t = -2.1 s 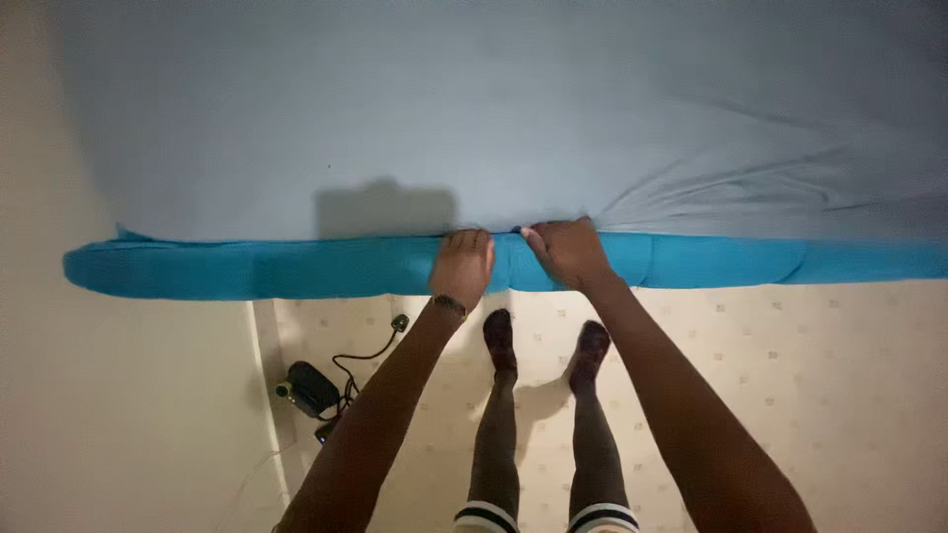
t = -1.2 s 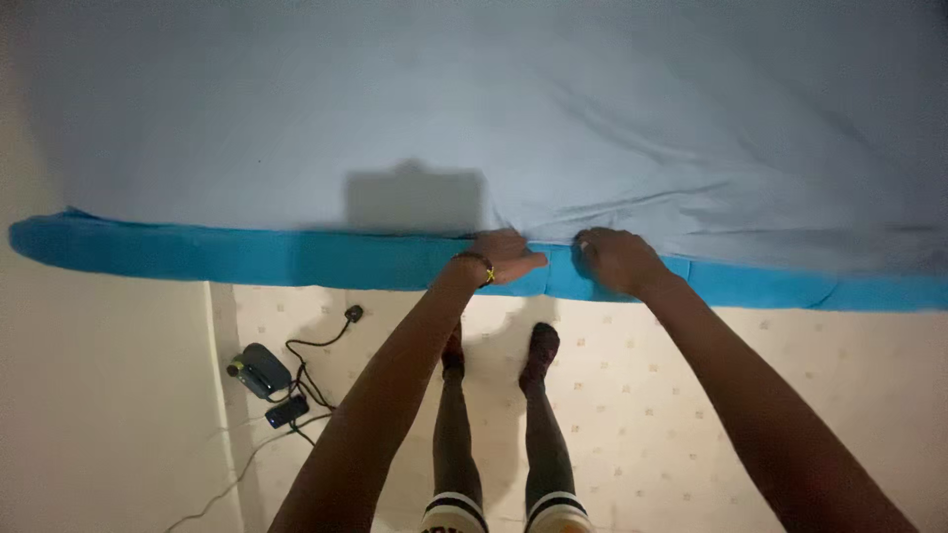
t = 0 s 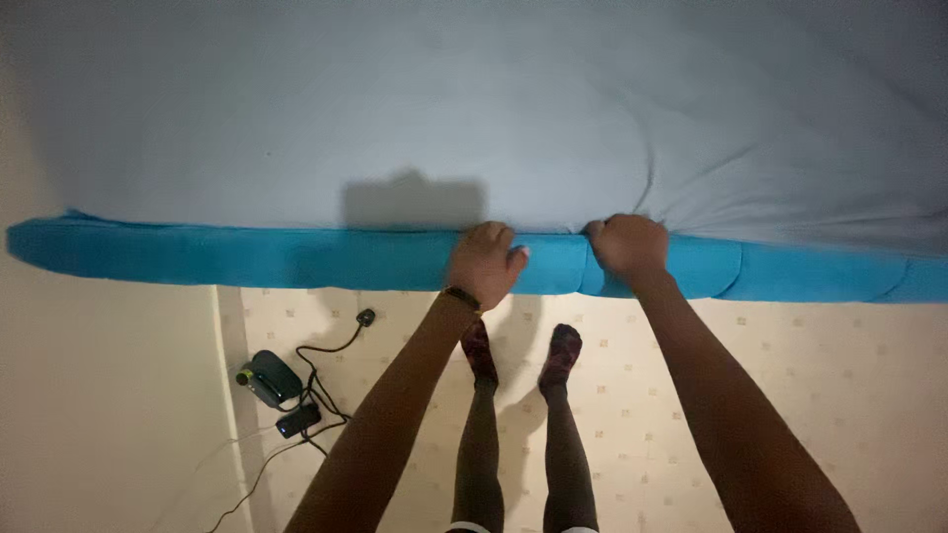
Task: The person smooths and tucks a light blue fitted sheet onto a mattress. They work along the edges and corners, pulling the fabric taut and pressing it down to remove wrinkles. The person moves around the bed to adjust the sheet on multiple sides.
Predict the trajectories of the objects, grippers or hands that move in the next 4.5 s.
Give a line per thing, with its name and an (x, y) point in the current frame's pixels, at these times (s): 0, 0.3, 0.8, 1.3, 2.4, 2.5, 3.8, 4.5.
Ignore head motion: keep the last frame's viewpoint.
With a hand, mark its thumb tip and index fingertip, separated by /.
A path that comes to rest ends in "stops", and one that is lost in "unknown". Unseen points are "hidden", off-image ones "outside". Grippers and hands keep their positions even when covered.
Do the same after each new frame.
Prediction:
light blue bed sheet: (489, 118) (492, 116) (494, 115) (533, 101) (620, 80) (620, 78) (636, 120) (599, 111)
left hand: (523, 252)/(504, 244) (549, 262)/(524, 233) (584, 219)/(548, 200) (543, 243)/(526, 231) (655, 245)/(661, 200) (654, 247)/(660, 202) (722, 264)/(702, 246) (699, 291)/(699, 243)
right hand: (600, 228)/(613, 251) (594, 245)/(598, 242) (573, 222)/(570, 221) (649, 229)/(646, 223) (774, 225)/(769, 220) (772, 224)/(774, 217) (776, 248)/(779, 252) (751, 240)/(773, 243)

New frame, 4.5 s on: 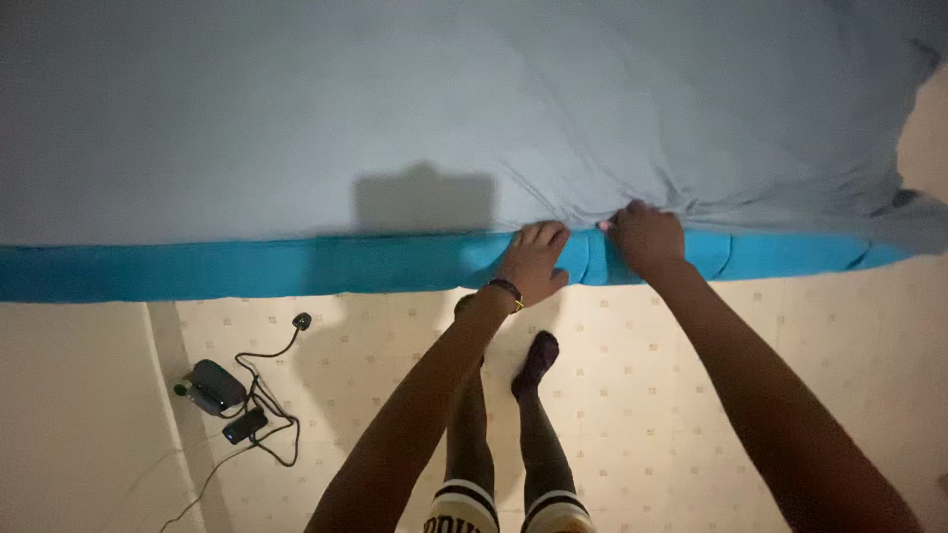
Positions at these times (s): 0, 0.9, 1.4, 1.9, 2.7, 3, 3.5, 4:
light blue bed sheet: (459, 116) (475, 117) (463, 127) (436, 125) (445, 101) (464, 101) (534, 85) (597, 59)
left hand: (559, 277)/(558, 234) (602, 237)/(581, 245) (535, 242)/(525, 226) (504, 250)/(483, 229) (514, 254)/(478, 260) (515, 248)/(509, 250) (645, 251)/(663, 205) (736, 206)/(743, 159)
right hand: (606, 228)/(628, 230) (593, 239)/(586, 230) (593, 222)/(611, 241) (545, 250)/(545, 234) (514, 229)/(520, 243) (561, 229)/(553, 216) (717, 233)/(715, 210) (858, 202)/(872, 183)

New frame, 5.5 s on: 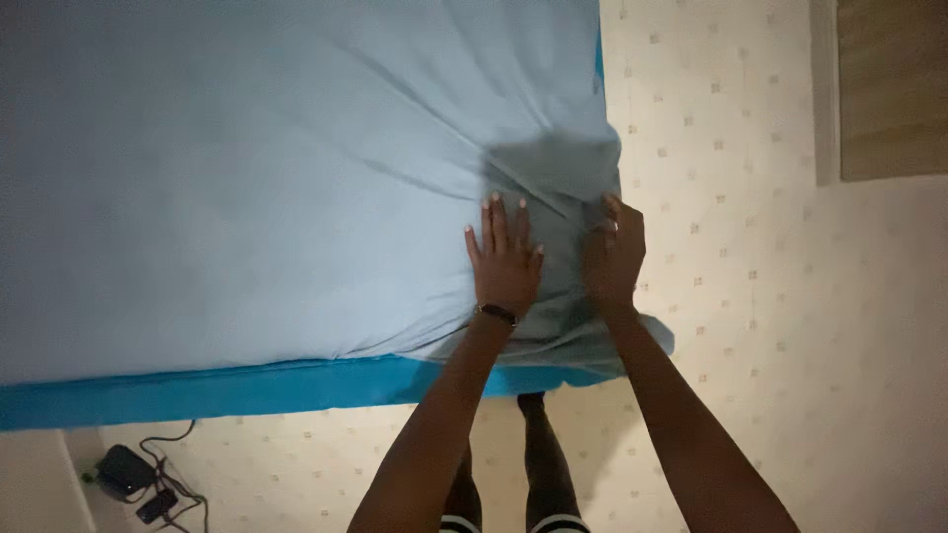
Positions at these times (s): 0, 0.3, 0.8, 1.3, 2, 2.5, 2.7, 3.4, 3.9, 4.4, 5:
light blue bed sheet: (311, 181) (302, 169) (317, 163) (332, 193) (300, 250) (284, 267) (286, 263) (286, 270) (298, 278) (301, 268) (300, 251)
left hand: (540, 245)/(520, 202) (539, 249)/(520, 204) (529, 238)/(517, 198) (532, 240)/(517, 197) (435, 347)/(428, 331) (450, 370)/(443, 344) (446, 381)/(458, 353) (467, 373)/(453, 336) (472, 376)/(452, 337) (484, 364)/(458, 331) (467, 330)/(460, 331)
right hand: (603, 219)/(608, 197) (559, 160)/(592, 151) (596, 135)/(591, 143) (550, 241)/(577, 240) (578, 276)/(582, 289) (531, 365)/(530, 350) (544, 342)/(544, 334) (552, 326)/(561, 333) (498, 350)/(499, 342) (497, 345)/(504, 340) (482, 327)/(502, 334)

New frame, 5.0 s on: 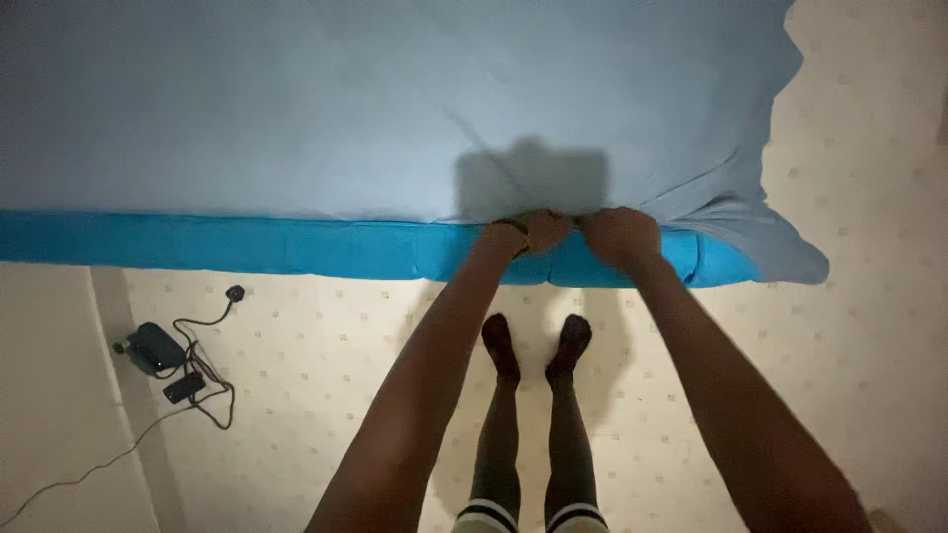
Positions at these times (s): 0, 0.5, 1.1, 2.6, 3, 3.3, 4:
light blue bed sheet: (400, 111) (397, 121) (406, 122) (332, 109) (335, 97) (349, 98) (330, 104)
left hand: (568, 226)/(554, 230) (569, 228)/(546, 247) (554, 240)/(545, 243) (465, 233)/(455, 235) (466, 233)/(448, 257) (471, 223)/(456, 244) (447, 248)/(444, 229)
right hand: (587, 223)/(604, 237) (578, 233)/(589, 247) (581, 241)/(580, 246) (473, 241)/(468, 231) (474, 241)/(477, 236) (478, 241)/(487, 242) (469, 228)/(481, 237)

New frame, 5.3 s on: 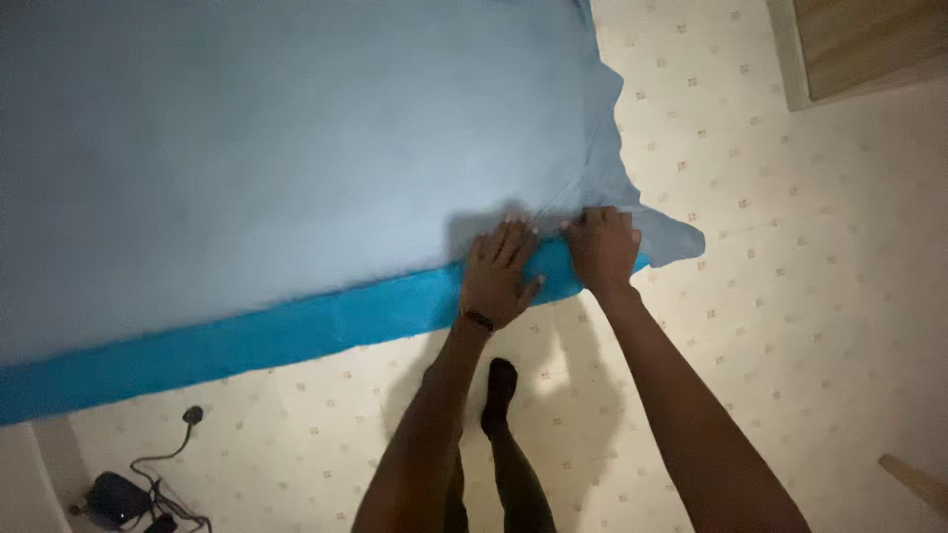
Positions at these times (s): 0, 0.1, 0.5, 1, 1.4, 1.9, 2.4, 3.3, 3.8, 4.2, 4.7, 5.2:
light blue bed sheet: (304, 155) (300, 148) (301, 138) (294, 138) (300, 127) (308, 118) (299, 103) (298, 102) (306, 112) (288, 109) (297, 91) (306, 98)
left hand: (541, 276)/(532, 231) (542, 275)/(530, 230) (543, 277)/(532, 229) (545, 280)/(548, 239) (554, 275)/(558, 231) (565, 273)/(566, 232) (561, 278)/(563, 227) (550, 250)/(549, 222) (526, 231)/(518, 197) (530, 233)/(523, 200) (544, 212)/(539, 166) (557, 209)/(549, 132)
right hand: (565, 227)/(586, 220) (565, 224)/(585, 223) (574, 222)/(580, 222) (579, 219)/(587, 226) (585, 217)/(589, 210) (627, 213)/(618, 204) (581, 232)/(585, 232) (593, 208)/(589, 206) (597, 173)/(583, 198) (569, 178)/(566, 186) (613, 209)/(655, 169) (606, 195)/(616, 180)

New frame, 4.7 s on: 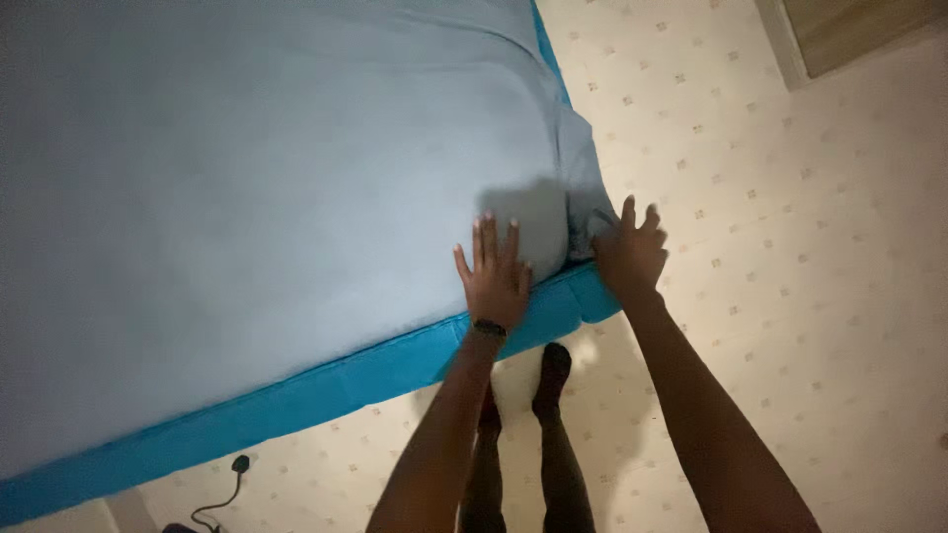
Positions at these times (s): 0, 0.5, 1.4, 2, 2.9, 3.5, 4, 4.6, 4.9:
light blue bed sheet: (274, 190) (285, 192) (299, 197) (293, 203) (274, 178) (245, 152) (250, 131) (250, 115) (265, 120)
left hand: (525, 262)/(512, 221) (538, 257)/(517, 188) (537, 263)/(516, 194) (537, 261)/(515, 194) (505, 203)/(495, 167) (507, 178)/(481, 120) (505, 146)/(478, 73) (511, 136)/(476, 73) (497, 114)/(475, 58)
right hand: (597, 245)/(633, 201) (591, 227)/(599, 210) (560, 190)/(565, 187) (555, 198)/(545, 209) (550, 150)/(556, 139) (542, 107)/(546, 137) (537, 88)/(554, 64) (507, 9)/(520, 24) outside

